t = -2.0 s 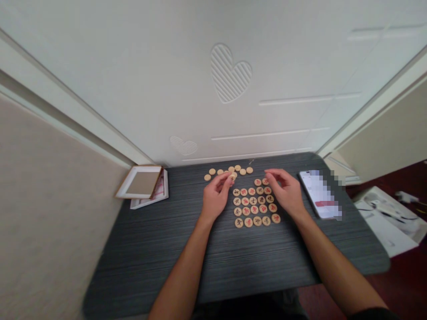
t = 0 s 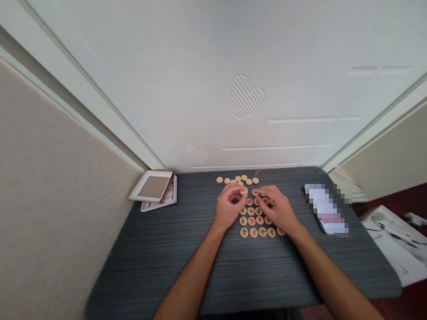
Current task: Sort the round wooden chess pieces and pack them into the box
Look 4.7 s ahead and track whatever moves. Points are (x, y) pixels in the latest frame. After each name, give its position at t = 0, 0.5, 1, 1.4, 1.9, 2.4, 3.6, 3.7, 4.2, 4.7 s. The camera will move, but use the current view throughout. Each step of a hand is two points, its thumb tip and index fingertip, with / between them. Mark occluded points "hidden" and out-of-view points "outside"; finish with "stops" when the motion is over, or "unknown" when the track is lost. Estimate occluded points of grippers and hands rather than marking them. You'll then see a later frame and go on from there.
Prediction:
round wooden chess piece: (244, 191) (254, 197) (252, 196) (251, 196) (233, 188) (246, 188) (249, 192) stops
left hand: (246, 195)/(245, 192) (255, 201)/(250, 197) (252, 197)/(250, 196) (252, 198)/(249, 195) (234, 186)/(231, 183) (246, 189)/(245, 187) (250, 190)/(250, 190) (249, 190)/(249, 191) (257, 181)/(257, 179) (260, 186)/(259, 178)
right hand: (258, 199)/(252, 193) (256, 203)/(251, 197) (258, 199)/(252, 194) (255, 202)/(251, 196) (268, 193)/(263, 187) (275, 188)/(270, 184) (269, 199)/(257, 194) (267, 200)/(256, 195) (276, 190)/(266, 187) (283, 185)/(276, 181)

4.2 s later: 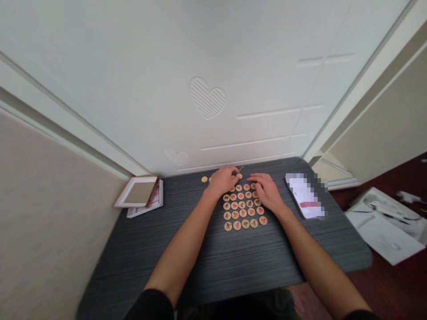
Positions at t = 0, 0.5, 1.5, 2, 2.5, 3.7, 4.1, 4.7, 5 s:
round wooden chess piece: (239, 176) (235, 177) (231, 196) (231, 197) (218, 190) (225, 189) stops
left hand: (239, 178)/(239, 175) (238, 182)/(238, 174) (230, 200)/(231, 195) (232, 202)/(229, 197) (218, 191)/(217, 190) (219, 195)/(227, 189) stops
right hand: (257, 184)/(248, 182) (261, 178)/(254, 175) (237, 199)/(230, 195) (235, 200)/(229, 198) (252, 183)/(248, 180) (254, 182)/(254, 180) (251, 185)/(252, 182) stops

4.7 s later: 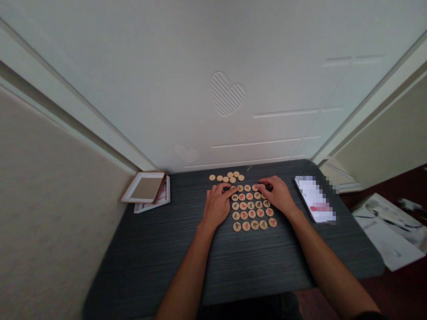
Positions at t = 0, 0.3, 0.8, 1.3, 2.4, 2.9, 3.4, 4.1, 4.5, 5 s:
round wooden chess piece: (241, 178) (241, 178) (241, 178) (241, 178) (226, 178) (227, 174) stops
round wooden chess piece: (236, 174) (236, 174) (236, 174) (236, 174) (227, 174) hidden hidden hidden hidden hidden
round wooden chess piece: (220, 178) (220, 178) (220, 178) (220, 178) hidden (211, 178) stops
left hand: (227, 197)/(240, 188) (227, 197)/(240, 187) (227, 197)/(239, 187) (218, 187)/(218, 179) (216, 186)/(218, 181) (214, 187)/(215, 180) (215, 185)/(217, 182) (225, 205)/(224, 204) (227, 221)/(222, 217) (226, 212)/(221, 211)
right hand: (258, 186)/(259, 183) (258, 186)/(259, 183) (261, 184)/(260, 183) (261, 184)/(260, 184) (227, 182)/(224, 174) (230, 180)/(225, 173) (227, 178)/(225, 172) (229, 176)/(228, 175) stops

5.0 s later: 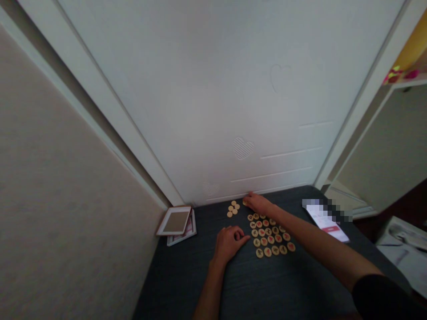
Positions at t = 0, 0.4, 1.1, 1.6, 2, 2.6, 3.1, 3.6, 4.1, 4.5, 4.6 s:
round wooden chess piece: (245, 203) (244, 203) (243, 202) (243, 199) (249, 198) (267, 202) (271, 205) stops
round wooden chess piece: hidden hidden hidden hidden hidden (249, 203) (249, 203) (249, 203) (246, 203) (238, 206) (238, 206)
left hand: (248, 238)/(243, 238) (247, 234)/(241, 238) (241, 222)/(239, 232) (239, 220)/(237, 231) (240, 220)/(238, 231) (239, 220)/(238, 230) (239, 220)/(238, 230) (239, 220)/(238, 230) (238, 220)/(237, 230) (233, 216)/(234, 217) (233, 216)/(235, 217)
right hand: (246, 204)/(246, 205) (246, 205)/(245, 205) (244, 204)/(242, 203) (243, 203)/(243, 201) (251, 195)/(246, 202) (266, 202)/(273, 207) (270, 206)/(279, 210) (257, 199)/(261, 201) (247, 209)/(245, 206) (239, 204)/(238, 204) (238, 206)/(237, 205)

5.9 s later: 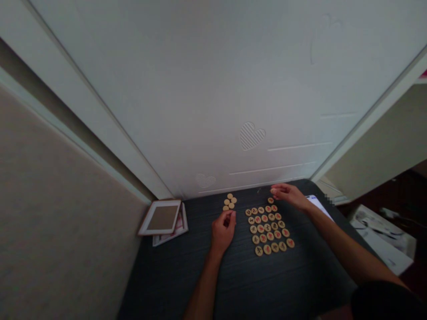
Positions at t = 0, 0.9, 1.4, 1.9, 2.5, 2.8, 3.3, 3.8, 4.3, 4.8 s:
round wooden chess piece: (274, 191) (274, 198) (273, 200) stops
round wooden chess piece: (225, 208) (225, 208) (225, 208) (225, 208) (225, 208) (225, 208) (227, 208) (226, 209) (232, 211) (233, 213)
left hand: (236, 215)/(236, 215) (236, 215)/(236, 215) (237, 215)/(237, 216) (237, 215)/(237, 216) (235, 214)/(235, 214) (234, 213)/(234, 214) (231, 213)/(228, 208) (231, 212)/(227, 207) (236, 213)/(233, 210) (234, 215)/(233, 210)
right hand: (274, 193)/(271, 189) (273, 199)/(272, 198) (269, 202)/(271, 199) (268, 201)/(270, 201) (270, 200)/(269, 200) (270, 199)/(270, 198) (284, 192)/(280, 195) stops

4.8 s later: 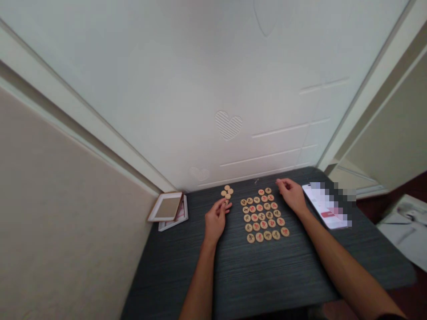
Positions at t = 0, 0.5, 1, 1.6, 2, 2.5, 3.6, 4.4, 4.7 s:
round wooden chess piece: (225, 203) (226, 203) (250, 191) (254, 192) stops
round wooden chess piece: (223, 193) (223, 193) (223, 193) (223, 193) (223, 193) (224, 194) (229, 207) (228, 200) (231, 199)
left hand: (225, 204)/(226, 200) (228, 205)/(227, 201) (251, 191)/(251, 189) (255, 192)/(255, 191) (253, 189)/(253, 188) (230, 196)/(224, 192) (231, 211)/(229, 207) (232, 201)/(230, 199) (235, 201)/(233, 199)

